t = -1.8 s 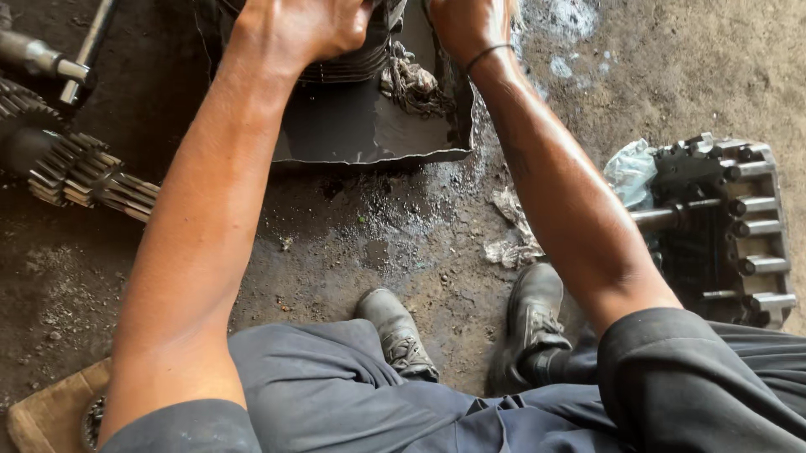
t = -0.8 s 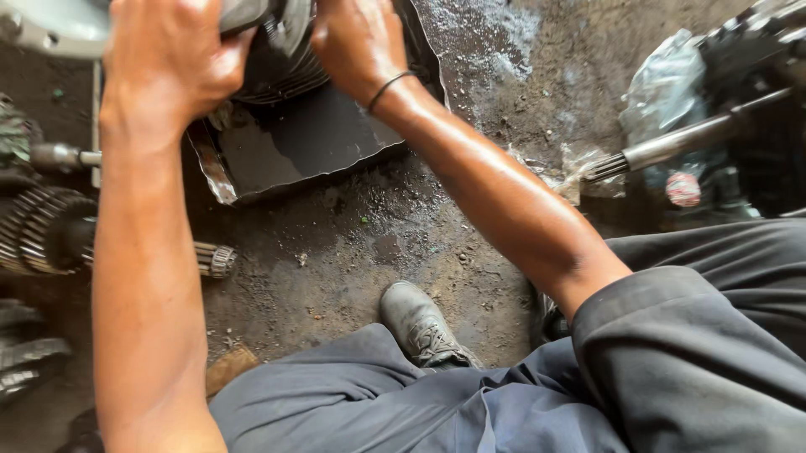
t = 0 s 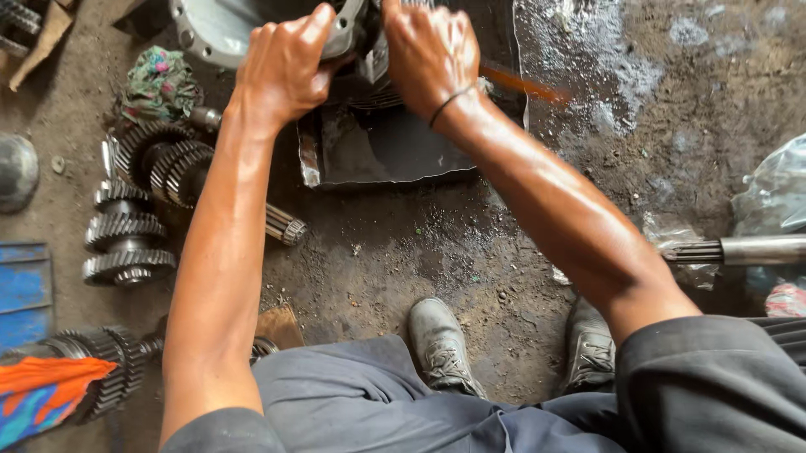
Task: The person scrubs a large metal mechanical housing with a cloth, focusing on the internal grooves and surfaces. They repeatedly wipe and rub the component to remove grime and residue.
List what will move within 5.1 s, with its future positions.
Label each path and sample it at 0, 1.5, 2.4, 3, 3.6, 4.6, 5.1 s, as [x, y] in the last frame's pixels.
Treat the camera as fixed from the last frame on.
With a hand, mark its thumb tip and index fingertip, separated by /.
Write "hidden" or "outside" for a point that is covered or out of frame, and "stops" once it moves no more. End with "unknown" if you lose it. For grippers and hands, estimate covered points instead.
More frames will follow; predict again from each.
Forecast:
large ribbed metal gearbox housing: [321, 15] outside outside outside outside outside outside
orange hacksaw blade: [497, 77] [478, 87] [494, 61] [473, 88] hidden [453, 120] [452, 126]
left hand: [315, 54]/[319, 19] [306, 63]/[319, 19] [306, 64]/[316, 15] [306, 68]/[310, 32] [363, 65]/[329, 41] [352, 84]/[314, 71] [355, 83]/[324, 65]
right hand: [403, 37]/[396, 16] [401, 42]/[387, 15] [396, 42]/[386, 24] [382, 52]/[379, 44] [376, 56]/[373, 62] stops

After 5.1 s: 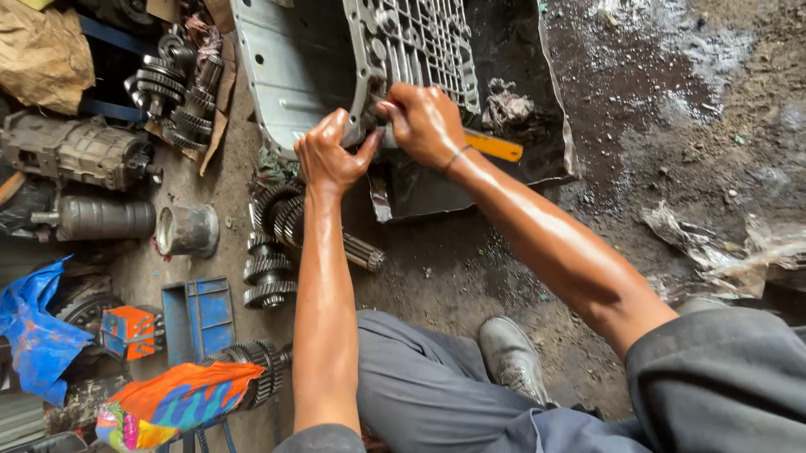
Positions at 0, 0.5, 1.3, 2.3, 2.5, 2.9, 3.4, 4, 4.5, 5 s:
large ribbed metal gearbox housing: [359, 57] [354, 55] [352, 39] [350, 33] [349, 31] [349, 36] [350, 38] [346, 32] [345, 33] [347, 39]
orange hacksaw blade: [476, 141] [479, 145] [475, 150] [477, 149] [474, 148] [474, 157] [477, 148] [479, 130] [484, 126] [494, 118]
left hand: [378, 127]/[350, 119] [379, 126]/[347, 119] [381, 128]/[349, 115] [380, 125]/[347, 122] [379, 124]/[347, 113] [378, 118]/[347, 108] [378, 119]/[348, 102] [375, 118]/[343, 111] stops

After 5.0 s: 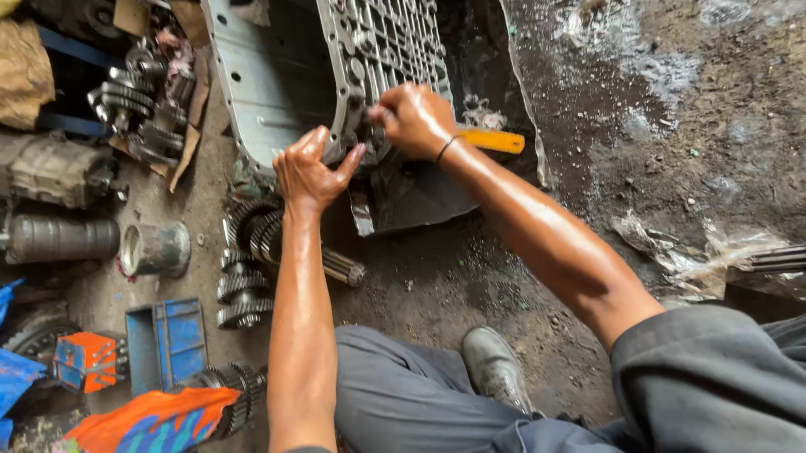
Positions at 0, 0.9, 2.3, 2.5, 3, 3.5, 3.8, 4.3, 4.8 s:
orange hacksaw blade: [472, 138] [463, 145] [468, 138] [472, 154] [454, 178] [437, 202] [444, 206] [445, 193] [460, 177]
right hand: [363, 111]/[369, 117] [360, 115]/[366, 118] [363, 116]/[376, 119] [366, 114]/[376, 120] [366, 135]/[373, 114] [367, 118]/[371, 116] [360, 127]/[368, 126] [364, 121]/[371, 119] [372, 123]/[379, 110]

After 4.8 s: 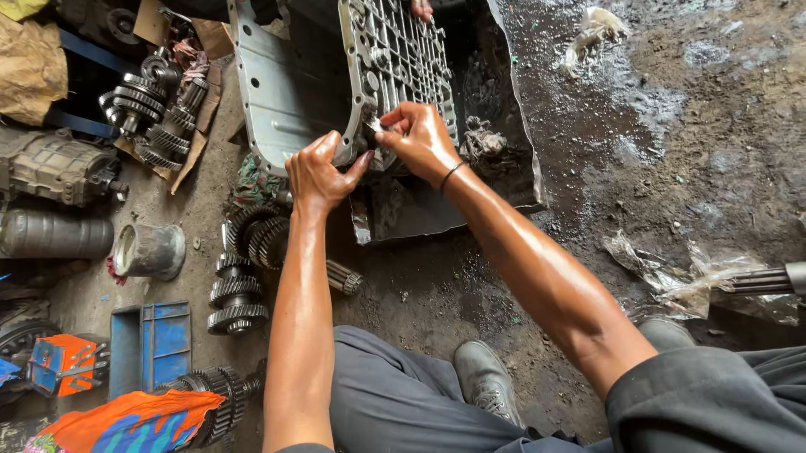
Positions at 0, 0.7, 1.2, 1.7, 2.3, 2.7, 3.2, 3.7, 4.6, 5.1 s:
large ribbed metal gearbox housing: [343, 72] [341, 74] [338, 74] [336, 71] [327, 78] [328, 81] [330, 79] [329, 82] [332, 79] [319, 86]
orange hacksaw blade: [463, 193] [486, 171] [490, 152] [492, 143] [475, 177] [462, 194] [464, 191] [468, 187] [490, 148] [479, 172]
left hand: [371, 152]/[342, 144] [373, 153]/[343, 141] [371, 151]/[340, 141] [375, 152]/[341, 141] [345, 128]/[331, 144] stops
right hand: [382, 135]/[390, 123] [385, 133]/[391, 123] [388, 123]/[390, 118] [388, 123]/[389, 116] [384, 151]/[382, 143] [374, 149]/[376, 140] [382, 149]/[381, 140] [382, 143]/[382, 135] [394, 128]/[393, 122] [397, 135]/[392, 126]

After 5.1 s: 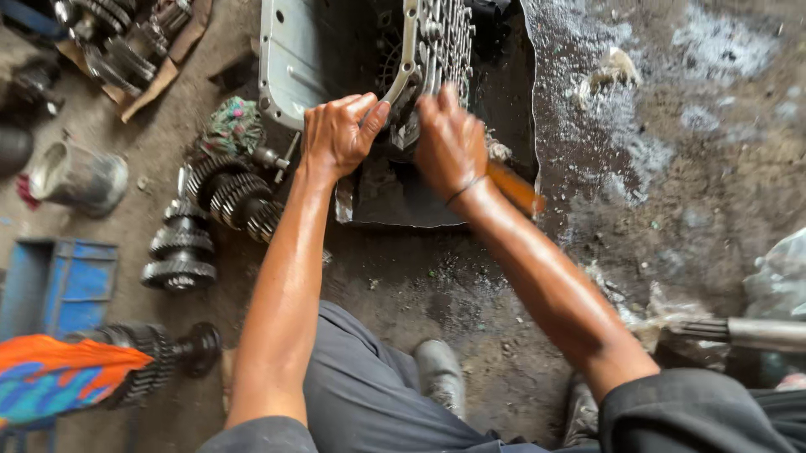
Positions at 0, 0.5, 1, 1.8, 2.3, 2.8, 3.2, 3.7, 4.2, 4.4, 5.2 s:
large ribbed metal gearbox housing: [371, 53] [362, 61] [376, 56] [389, 56] [387, 58] [368, 82] [351, 93] [353, 80] [384, 77] [389, 74] [378, 74]
orange hacksaw blade: [504, 180] [502, 181] [482, 191] [483, 193] [476, 195] [498, 193] [506, 184] [526, 158] [527, 166] [528, 169] [529, 182]
left hand: [389, 104]/[365, 121] [381, 107]/[359, 128] [384, 101]/[368, 115] [384, 105]/[362, 126] [382, 99]/[359, 122] [394, 104]/[372, 127] [388, 104]/[370, 125] [381, 101]/[366, 125] [395, 99]/[377, 121] [398, 101]/[385, 120] [390, 101]/[375, 123]
right hand: [431, 125]/[429, 115] [423, 120]/[419, 106] [429, 123]/[419, 105] [420, 131]/[418, 115] [422, 137]/[418, 118] [432, 136]/[424, 119] [426, 135]/[421, 121] [436, 99]/[433, 88] [429, 125]/[441, 111] [443, 110]/[451, 96] [450, 95]/[448, 91]

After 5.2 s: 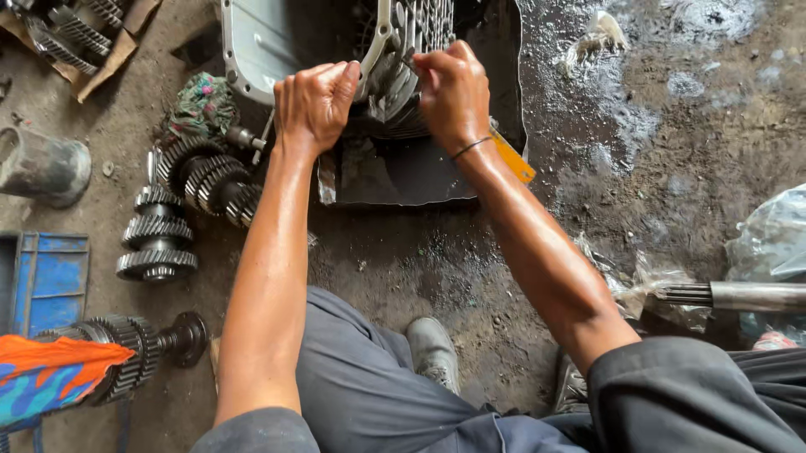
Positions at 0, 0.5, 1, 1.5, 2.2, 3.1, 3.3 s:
large ribbed metal gearbox housing: [343, 35] [346, 26] [349, 8] outside outside [343, 0] [342, 6]
orange hacksaw blade: [504, 151] [510, 136] [506, 131] [519, 136] [484, 148] [478, 168] [479, 170]
right hand: [420, 59]/[418, 55] [412, 57]/[411, 55] [407, 50]/[407, 47] [419, 70]/[420, 71] [402, 52]/[398, 45] [407, 60]/[406, 54] [407, 58]/[407, 53]

